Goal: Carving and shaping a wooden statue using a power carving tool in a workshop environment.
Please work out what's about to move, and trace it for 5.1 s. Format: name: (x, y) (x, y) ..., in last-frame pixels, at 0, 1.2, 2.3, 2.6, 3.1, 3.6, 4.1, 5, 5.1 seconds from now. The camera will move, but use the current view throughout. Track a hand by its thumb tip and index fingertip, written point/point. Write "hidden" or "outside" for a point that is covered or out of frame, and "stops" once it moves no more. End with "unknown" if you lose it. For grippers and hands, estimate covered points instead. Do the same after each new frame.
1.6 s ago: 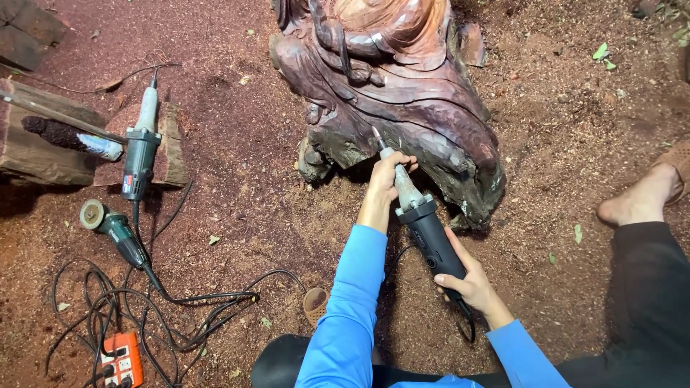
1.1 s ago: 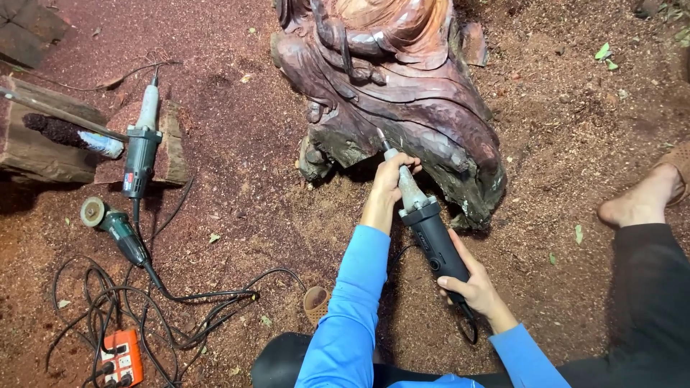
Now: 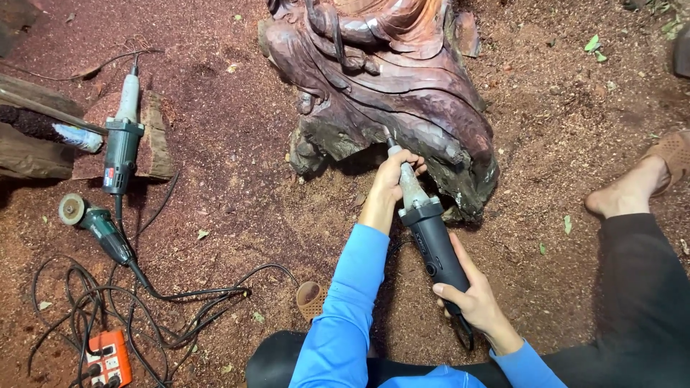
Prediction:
black and silver die grinder: (427, 226) (433, 232) (443, 238) (447, 242) (451, 247) (439, 243) (413, 220) (428, 227) (429, 228)
left hand: (411, 157)/(415, 156) (421, 161)/(424, 160) (435, 166)/(437, 165) (439, 169)/(443, 169) (447, 174)/(450, 173) (428, 167)/(446, 156) (406, 151)/(426, 152) (422, 154)/(435, 153) (423, 155)/(435, 154)
right hand: (439, 292)/(452, 231) (442, 300)/(460, 240) (451, 308)/(469, 250) (454, 312)/(475, 255) (456, 320)/(479, 264) (452, 321)/(467, 249) (415, 284)/(435, 223) (433, 291)/(449, 229) (434, 292)/(450, 230)

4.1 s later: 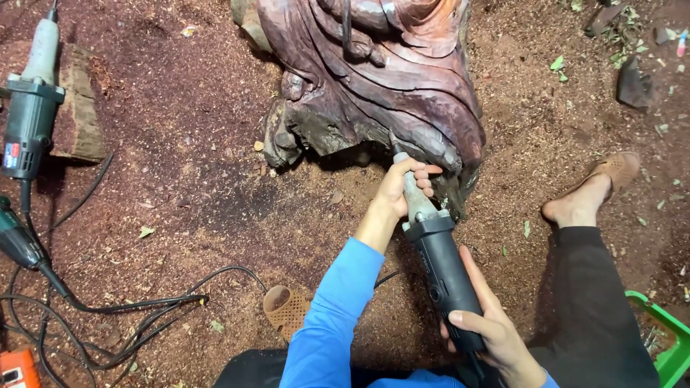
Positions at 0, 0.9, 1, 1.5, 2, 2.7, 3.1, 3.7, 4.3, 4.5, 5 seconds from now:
black and silver die grinder: (433, 241) (450, 250) (452, 251) (455, 257) (458, 263) (461, 274) (465, 279) (478, 287) (485, 289) (486, 287) (504, 284)
left hand: (420, 165)/(438, 166) (435, 169)/(445, 167) (437, 170)/(445, 168) (445, 177)/(452, 171) (452, 185)/(460, 178) (458, 195)/(468, 186) (464, 199)/(474, 189) (475, 204)/(486, 194) (477, 203)/(489, 194) (477, 202)/(489, 193) (484, 200)/(494, 189)
right hand: (455, 319)/(463, 248) (482, 329)/(479, 255) (483, 331)/(480, 256) (485, 339)/(483, 265) (482, 348)/(486, 276) (481, 357)/(489, 289) (484, 364)/(493, 294) (498, 377)/(507, 305) (513, 382)/(516, 306) (516, 383)/(519, 306) (542, 378)/(538, 300)

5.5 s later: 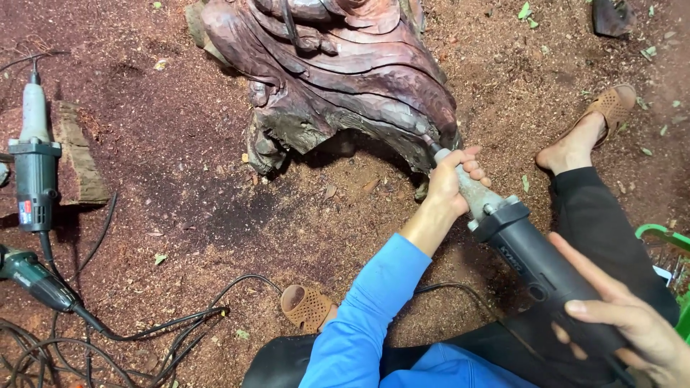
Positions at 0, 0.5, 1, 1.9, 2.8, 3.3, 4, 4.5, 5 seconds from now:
black and silver die grinder: (510, 232) (530, 217) (530, 211) (466, 223) (350, 190) (361, 200) (371, 206) (376, 207) (379, 208)
left hand: (468, 156)/(477, 144) (474, 146)/(480, 135) (472, 142)/(474, 135) (429, 160)/(436, 156) (331, 116)/(330, 115) (342, 132)/(343, 131) (350, 137)/(351, 136) (358, 141)/(358, 139) (364, 142)/(363, 142)
right hand: (573, 312)/(552, 240) (611, 279)/(585, 225) (605, 261)/(575, 217) (511, 289)/(489, 228) (359, 248)/(361, 210) (372, 257)/(372, 217) (378, 260)/(379, 220) (382, 262)/(383, 224) (386, 262)/(388, 225)

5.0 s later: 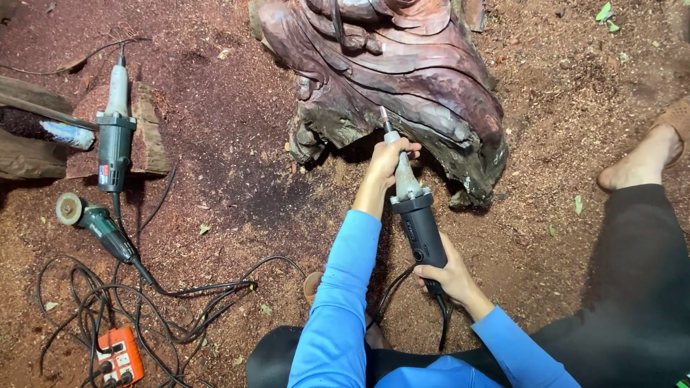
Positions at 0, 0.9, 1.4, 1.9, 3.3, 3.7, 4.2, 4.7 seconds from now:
black and silver die grinder: (415, 213) (431, 219) (427, 215) (432, 220) (483, 237) (410, 178) (400, 168) (413, 172)
left hand: (409, 145)/(409, 144) (426, 147)/(426, 149) (419, 143)/(424, 146) (425, 147)/(427, 151) (467, 156)/(473, 159) (379, 103)/(392, 102) (373, 99)/(380, 98) (387, 106)/(394, 104)
right hand: (414, 269)/(422, 232) (427, 275)/(438, 240) (428, 277)/(436, 231) (436, 283)/(443, 238) (499, 309)/(502, 256) (429, 238)/(438, 181) (413, 227)/(423, 167) (429, 231)/(436, 170)

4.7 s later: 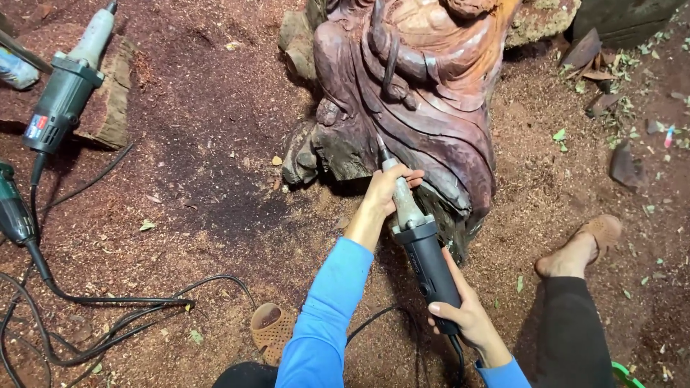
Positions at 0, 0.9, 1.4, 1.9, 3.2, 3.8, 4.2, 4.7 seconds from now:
black and silver die grinder: (419, 242) (428, 249) (434, 251) (439, 255) (459, 268) (464, 274) (474, 287) (403, 317)
left hand: (405, 171)/(411, 171) (416, 178)/(421, 179) (421, 181)/(427, 182) (426, 185)/(431, 185) (446, 198)/(451, 199) (452, 202)/(457, 203) (463, 210)/(465, 212) (428, 249)/(418, 249)
right hand: (434, 310)/(443, 248) (444, 317)/(451, 256) (449, 320)/(457, 259) (454, 327)/(463, 265) (478, 344)/(488, 282) (482, 350)/(492, 288) (489, 366)/(499, 302) (395, 361)/(390, 351)

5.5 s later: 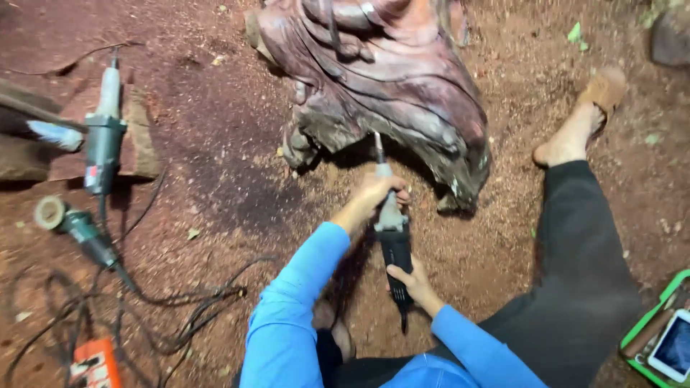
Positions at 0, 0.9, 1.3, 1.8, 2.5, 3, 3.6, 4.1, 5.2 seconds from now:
black and silver die grinder: (392, 237) (377, 199) (378, 199) (385, 197) (391, 202) (388, 197) (393, 201) (391, 201) (399, 205)
left hand: (400, 183)/(401, 181) (388, 143)/(388, 146) (388, 142)/(388, 145) (396, 143)/(395, 145) (407, 149)/(395, 137) (394, 143)/(394, 144) (404, 148)/(398, 137) (400, 148)/(397, 142) (410, 153)/(402, 135)
right hand: (388, 265)/(391, 263) (370, 229)/(377, 228) (371, 227)/(376, 227) (375, 227)/(381, 226) (375, 230)/(382, 228) (382, 226)/(388, 225) (376, 230)/(385, 227) (382, 229)/(391, 227) (382, 235)/(393, 231)

